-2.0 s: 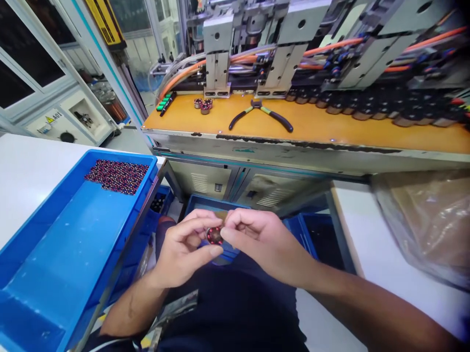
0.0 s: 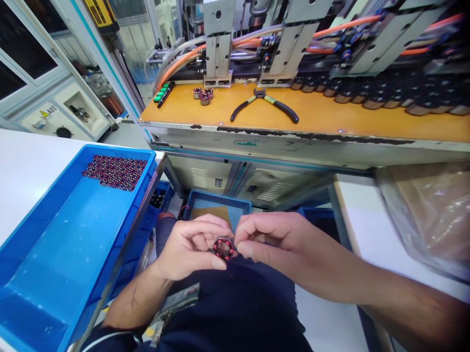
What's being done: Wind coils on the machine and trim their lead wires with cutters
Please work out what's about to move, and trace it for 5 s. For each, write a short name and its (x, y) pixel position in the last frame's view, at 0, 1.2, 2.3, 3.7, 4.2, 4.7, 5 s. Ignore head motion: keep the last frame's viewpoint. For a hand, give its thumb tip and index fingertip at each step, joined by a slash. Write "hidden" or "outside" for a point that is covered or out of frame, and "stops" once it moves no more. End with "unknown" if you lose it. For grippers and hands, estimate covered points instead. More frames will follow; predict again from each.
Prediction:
red wire-wound stator coil: (224, 248) (224, 258) (226, 233) (233, 268) (225, 243) (228, 238) (230, 253)
left hand: (230, 276)/(229, 234) (227, 293)/(232, 249) (223, 246)/(228, 226) (211, 265)/(231, 248) (211, 282)/(204, 240) (225, 263)/(227, 238) (204, 266)/(210, 233)
right hand: (236, 243)/(246, 260) (240, 260)/(233, 255) (243, 237)/(237, 243) (249, 258)/(250, 271) unknown

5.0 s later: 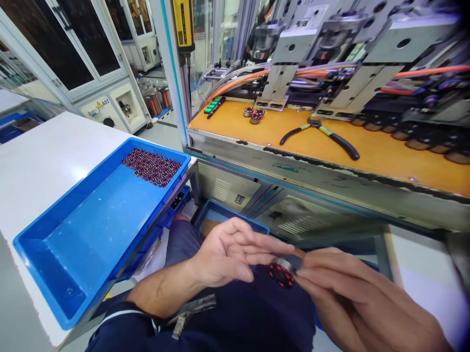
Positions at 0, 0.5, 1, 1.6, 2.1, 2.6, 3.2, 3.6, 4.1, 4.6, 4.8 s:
red wire-wound stator coil: (282, 272) (274, 248) (274, 242) (281, 247) (278, 249) (280, 247) (270, 252) (262, 234) (233, 220) (243, 218) (245, 221)
black and green handled cutters: (317, 130) (317, 130) (317, 130) (317, 130) (317, 130) (317, 130) (317, 130) (318, 124) (322, 147) (297, 287) (276, 272)
left hand: (257, 277)/(254, 246) (276, 274)/(263, 250) (275, 265)/(272, 241) (257, 233)/(259, 225) (294, 269)/(296, 241) (282, 262)/(293, 246) (269, 262)/(287, 254) (255, 248)/(271, 242) (231, 228)/(241, 224) (239, 230)/(252, 224) (241, 234)/(255, 227)
right hand: (301, 273)/(296, 276) (300, 260)/(293, 265) (293, 248)/(295, 260) (278, 257)/(277, 241) (286, 258)/(285, 250) (295, 253)/(295, 260) (298, 257)/(292, 268) (310, 131)/(326, 123) (328, 168)/(328, 148) (299, 311)/(293, 261) (286, 303)/(267, 254)

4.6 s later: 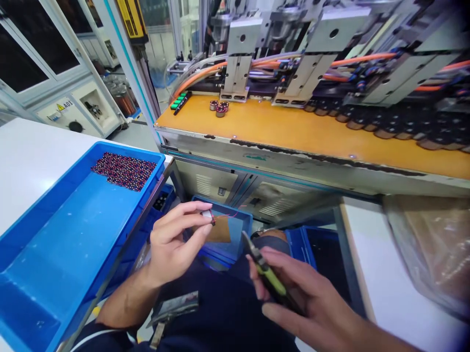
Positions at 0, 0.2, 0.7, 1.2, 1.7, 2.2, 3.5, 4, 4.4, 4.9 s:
red wire-wound stator coil: (209, 217) (210, 220) (209, 223) (209, 228) (215, 232) (213, 234) (100, 217) (103, 186) (97, 180) hidden
red wire-wound stator coil: (220, 110) (220, 110) (220, 110) (220, 110) (220, 110) (220, 110) (220, 110) (220, 110) (220, 110) (211, 108)
black and green handled cutters: (267, 272) (249, 261) (244, 262) (249, 252) (254, 266) (248, 265) hidden hidden (270, 122) (271, 108)
left hand: (207, 229)/(215, 222) (209, 233)/(217, 224) (208, 237)/(215, 227) (209, 242)/(211, 235) (211, 246)/(196, 234) (209, 247)/(197, 235) (102, 212)/(105, 211) (106, 181)/(104, 180) (105, 175)/(98, 171) (219, 103)/(213, 100)
right hand: (265, 297)/(256, 251) (253, 292)/(234, 248) (244, 284)/(227, 260) (244, 273)/(232, 253) (264, 298)/(247, 250) (259, 297)/(238, 252) unknown

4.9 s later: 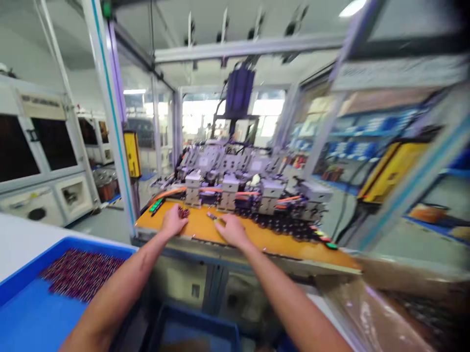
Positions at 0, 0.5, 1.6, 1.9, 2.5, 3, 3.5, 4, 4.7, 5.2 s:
red wire-wound stator coil: (183, 214) (160, 229) (192, 339) (187, 337) outside outside outside outside outside outside
left hand: (188, 213)/(184, 210) (173, 226)/(161, 213) outside/(179, 301) outside/(174, 296) outside/(201, 333) outside/(202, 337) outside outside outside outside
right hand: (215, 224)/(219, 220) (222, 213)/(226, 206) (195, 340)/(205, 347) (205, 340)/outside (203, 341)/outside (205, 351)/outside (197, 351)/outside outside outside outside

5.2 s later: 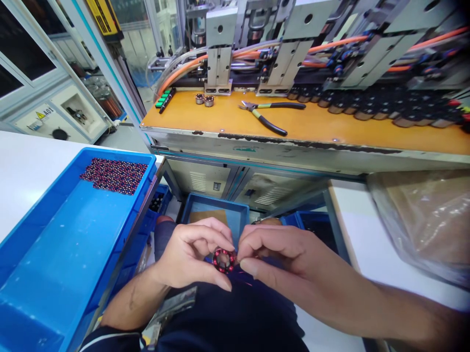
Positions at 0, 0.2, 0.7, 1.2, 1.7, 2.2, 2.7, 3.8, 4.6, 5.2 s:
red wire-wound stator coil: (224, 259) (220, 263) (224, 267) (231, 248) (231, 239) (238, 257) (224, 247) (233, 254) (243, 250) (236, 233)
left hand: (230, 313)/(232, 250) (224, 323)/(229, 254) (223, 325)/(231, 260) (242, 287)/(233, 230) (234, 283)/(228, 242) (228, 243)/(242, 251) (218, 284)/(199, 255) (225, 248)/(238, 239) (228, 236)/(244, 240) (241, 252)/(222, 231)
right hand: (241, 259)/(249, 275) (250, 266)/(245, 265) (244, 269)/(236, 273) (247, 248)/(244, 256) (249, 240)/(245, 249) (248, 253)/(248, 263) unknown

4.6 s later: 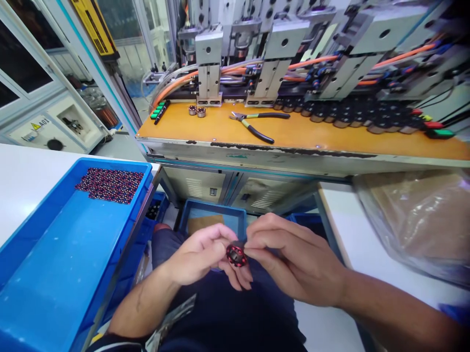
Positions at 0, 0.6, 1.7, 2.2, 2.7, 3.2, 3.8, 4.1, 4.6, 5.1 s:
red wire-wound stator coil: (236, 254) (229, 239) (234, 234) (229, 237) (219, 233) (218, 240) (183, 217) (189, 215) (200, 221) (201, 222)
black and green handled cutters: (250, 120) (250, 120) (250, 120) (250, 120) (250, 120) (250, 120) (253, 134) (256, 213) (236, 249) (236, 251)
left hand: (222, 241)/(238, 245) (235, 257)/(216, 237) (233, 253)/(223, 226) (235, 252)/(235, 227) (223, 245)/(230, 233) (217, 255)/(226, 248) (186, 230)/(190, 222) (193, 226)/(197, 217) (201, 232)/(205, 222) (201, 232)/(205, 221)
right hand: (253, 243)/(248, 250) (249, 237)/(249, 248) (242, 240)/(239, 236) (244, 244)/(237, 246) (274, 251)/(270, 249) (234, 221)/(243, 237) (245, 154)/(257, 141) (258, 225)/(244, 200) (247, 278)/(225, 235) (248, 281)/(224, 237)

